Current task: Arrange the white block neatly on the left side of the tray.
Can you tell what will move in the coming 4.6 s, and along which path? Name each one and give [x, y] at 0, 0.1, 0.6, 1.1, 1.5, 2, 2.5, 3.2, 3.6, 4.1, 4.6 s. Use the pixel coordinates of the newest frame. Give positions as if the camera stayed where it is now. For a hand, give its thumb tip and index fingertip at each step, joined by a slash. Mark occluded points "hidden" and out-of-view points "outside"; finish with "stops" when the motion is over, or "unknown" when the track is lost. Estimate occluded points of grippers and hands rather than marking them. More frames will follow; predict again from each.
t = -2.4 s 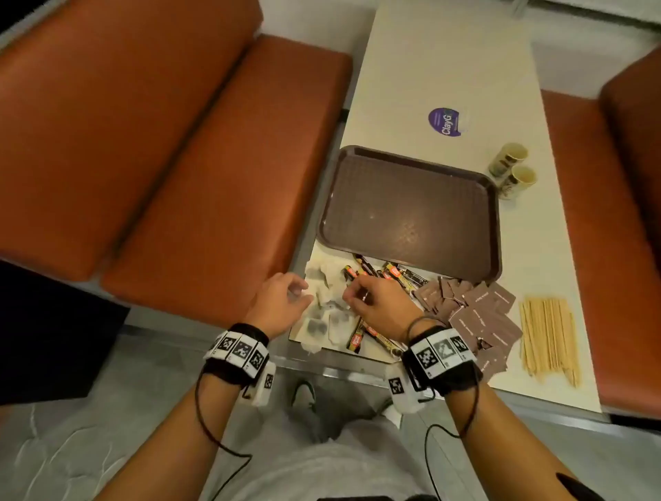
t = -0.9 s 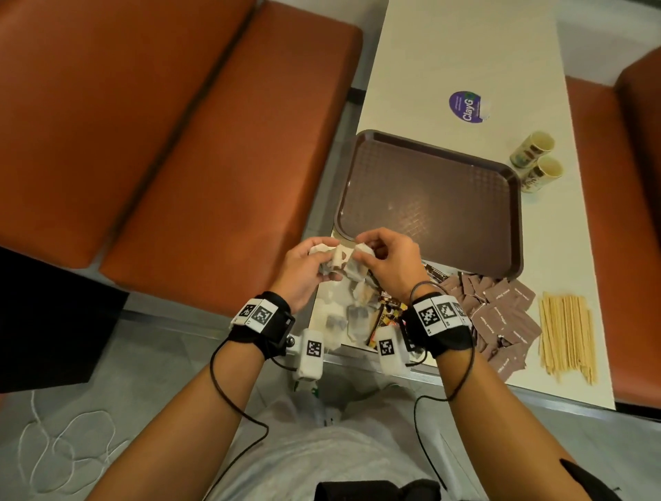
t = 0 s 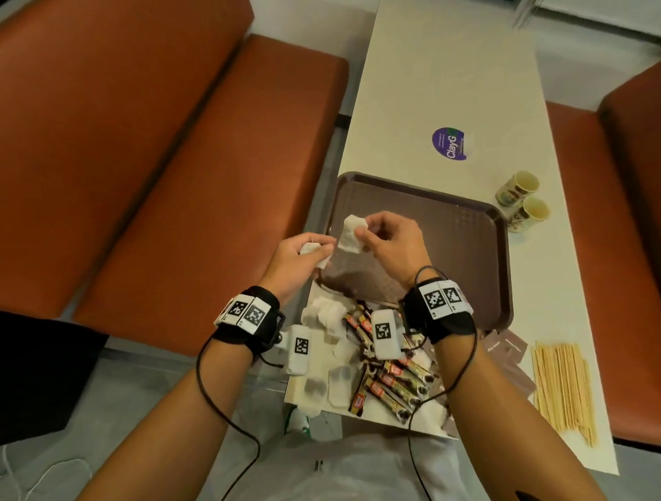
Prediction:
white tea bag: [352, 233] [360, 214] [350, 190] stops
white tea bag: [319, 254] [320, 245] [319, 233] [315, 232] [323, 223] [335, 221] [335, 222] [346, 213] [341, 214] [342, 212] [343, 207]
white tea bag: [309, 249] [309, 239] [305, 223] [301, 221] [299, 215] [308, 225] [310, 226] [296, 227] [301, 229] [307, 226] [319, 225]
left hand: [330, 249]/[335, 245] [324, 244]/[331, 234] [323, 228]/[324, 218] [315, 225]/[317, 215] [320, 218]/[317, 209] [331, 223]/[328, 222] [334, 226]/[329, 224] [303, 236]/[307, 226] [305, 233]/[304, 224] [309, 234]/[307, 223] [317, 231]/[316, 229]
right hand: [357, 229]/[361, 229] [365, 210]/[369, 210] [351, 192]/[358, 187] [347, 190]/[357, 188] [333, 194]/[333, 205] [337, 206]/[338, 205] [340, 208]/[342, 210] [349, 212]/[352, 217] [347, 213]/[351, 213] [353, 206]/[356, 204] [329, 213]/[329, 215]

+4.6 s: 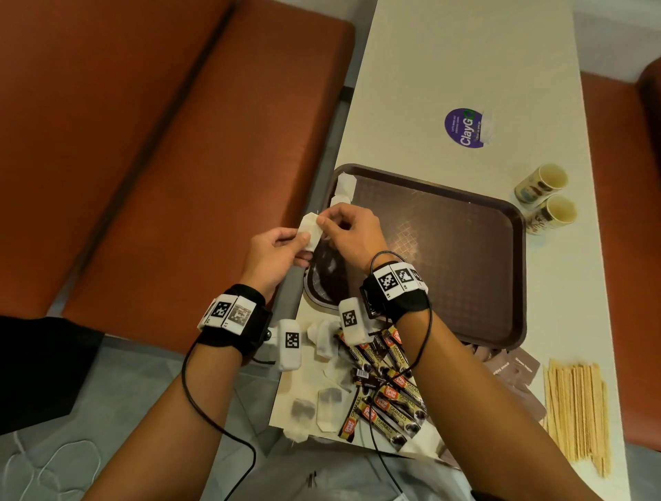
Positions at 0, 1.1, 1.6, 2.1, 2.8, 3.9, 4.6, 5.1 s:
white tea bag: [310, 230] [333, 230] stops
white tea bag: hidden hidden hidden hidden [309, 321] [305, 309] [333, 251] [326, 252]
white tea bag: hidden hidden hidden hidden hidden [284, 328] [285, 285] [285, 274]
left hand: [306, 237]/[306, 234] [294, 244]/[300, 241] [292, 276]/[298, 272] [307, 329]/[304, 325] [303, 312]/[301, 310] [305, 318]/[303, 312] [282, 290]/[288, 272] [284, 275]/[286, 265]
right hand: [320, 218]/[320, 220] [337, 229]/[342, 226] [342, 268]/[339, 269] [327, 332]/[330, 320] [314, 312]/[318, 312] [311, 306]/[308, 308] [342, 242]/[342, 246] [333, 247]/[338, 246]

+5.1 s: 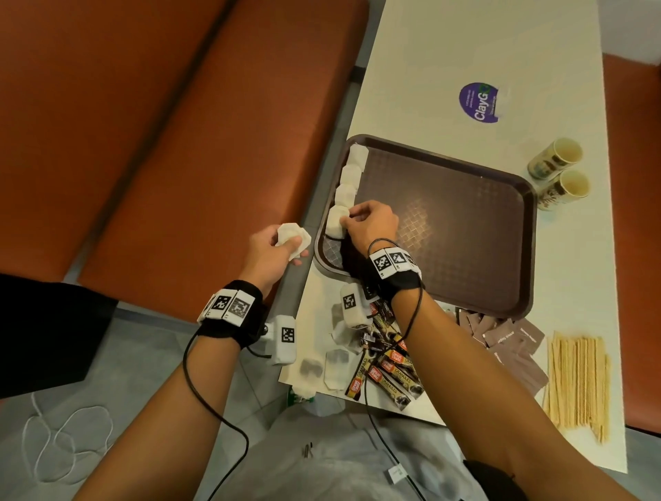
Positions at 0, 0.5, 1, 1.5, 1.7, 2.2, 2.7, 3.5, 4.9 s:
white tea bag: [296, 239] [311, 240] [322, 242] [333, 246] stops
white tea bag: [288, 233] [297, 236] [298, 248] [289, 253] [293, 252] [295, 248] [317, 245] [360, 209] [374, 160]
left hand: [295, 240]/[297, 230] [315, 240]/[310, 236] [313, 249]/[309, 247] [287, 256]/[293, 249] [291, 254]/[291, 245] [292, 250]/[295, 243] [312, 247]/[315, 243] [339, 225]/[340, 227] [315, 219]/[319, 217]
right hand: [344, 216]/[349, 214] [324, 230]/[326, 234] [323, 242]/[326, 242] [341, 241]/[342, 240] [338, 243]/[343, 234] [330, 249]/[341, 245] [328, 231]/[332, 228] [369, 204]/[369, 205] [374, 171]/[375, 163]

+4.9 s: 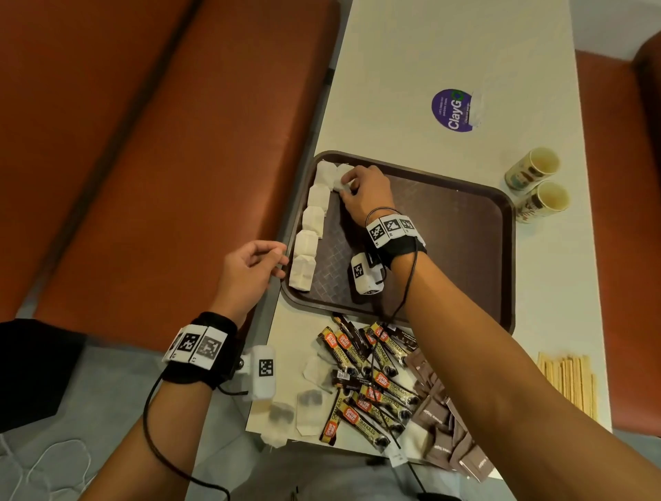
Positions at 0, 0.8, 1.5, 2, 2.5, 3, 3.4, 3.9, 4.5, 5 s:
white tea bag: hidden hidden hidden hidden hidden hidden [315, 357] [324, 351] [299, 370] [309, 345]
white tea bag: [309, 411] [309, 411] [309, 384] [310, 363] [292, 359] [294, 355] [285, 350] [285, 354] stops
white tea bag: [279, 420] [279, 420] [275, 398] [283, 364] [283, 359] [287, 356] [279, 348] [281, 349] [283, 359] [279, 333]
left hand: [278, 250]/[283, 247] [289, 323]/[291, 321] [293, 407]/[287, 398] [277, 347]/[285, 346] [286, 344]/[292, 340] [301, 334]/[295, 338] [291, 332]/[293, 328] [295, 330]/[295, 332] [305, 329]/[303, 336] [304, 327]/[307, 332]
right hand: [344, 189]/[345, 181] [322, 319]/[316, 318] [311, 395]/[318, 366] [298, 370]/[309, 356] [323, 369]/[323, 350] [329, 359]/[336, 346] [329, 360]/[327, 355] [318, 361]/[328, 344] [306, 365]/[308, 358] [323, 321]/[324, 322]

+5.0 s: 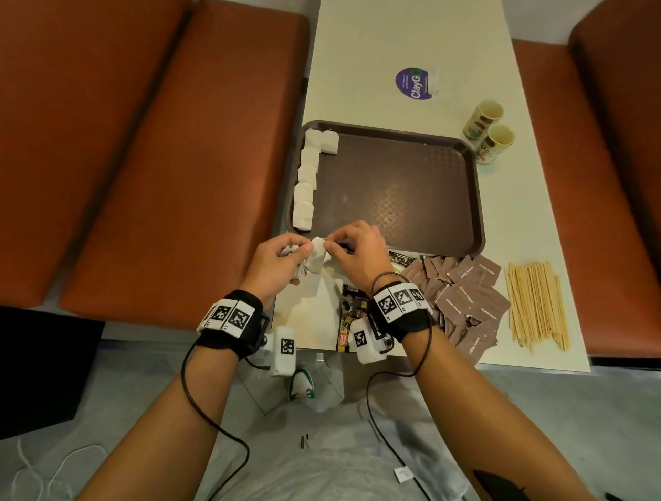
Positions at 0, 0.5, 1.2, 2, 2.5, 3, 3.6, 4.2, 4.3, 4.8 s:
white tea bag: [316, 254] [316, 235] [320, 185] [327, 159] [327, 156] [326, 148] stops
white tea bag: hidden hidden hidden [276, 198] [280, 192] [289, 184] [302, 183] [324, 176] stops
white tea bag: [301, 269] [301, 251] [296, 221] [273, 199] [271, 192] [283, 196] [286, 203] [277, 202] [278, 202] [284, 200]
white tea bag: [290, 251] [290, 235] [285, 205] [266, 195] [264, 194] [273, 192] [277, 199] [266, 198] stops
left hand: [310, 246]/[313, 249] [312, 225]/[312, 232] [307, 199]/[306, 201] [281, 199]/[285, 191] [281, 202]/[282, 187] [292, 198]/[290, 182] [299, 194]/[297, 197] [276, 203]/[281, 191] [277, 205]/[282, 192] [283, 205]/[285, 190]
right hand: [325, 241]/[326, 243] [319, 217]/[320, 220] [324, 187]/[326, 189] [334, 159]/[337, 158] [331, 159]/[341, 154] [296, 189]/[300, 190] [308, 189]/[310, 190] [330, 179]/[331, 181] [330, 179]/[331, 180] [333, 176]/[331, 174]

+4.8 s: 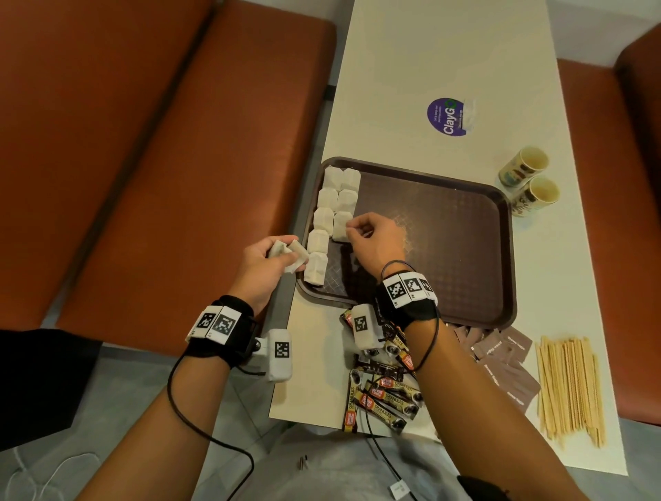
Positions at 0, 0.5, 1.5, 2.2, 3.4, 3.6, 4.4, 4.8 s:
white tea bag: [296, 255] [309, 256] [317, 250] [345, 252] [340, 246] stops
white tea bag: [279, 250] [286, 254] [292, 253] [284, 255] [307, 257] [315, 259] [335, 276] [335, 277]
left hand: [294, 258]/[298, 242] [305, 257]/[302, 248] [305, 247]/[307, 242] [281, 262]/[290, 243] [308, 263]/[306, 256] [311, 267]/[307, 261] [294, 269]/[300, 264] [294, 270]/[301, 264]
right hand: [352, 228]/[349, 226] [323, 244]/[324, 244] [321, 243]/[323, 242] [349, 251]/[352, 253] [317, 246]/[318, 240] [318, 260]/[321, 258] [339, 272]/[346, 274] [348, 264]/[353, 268]

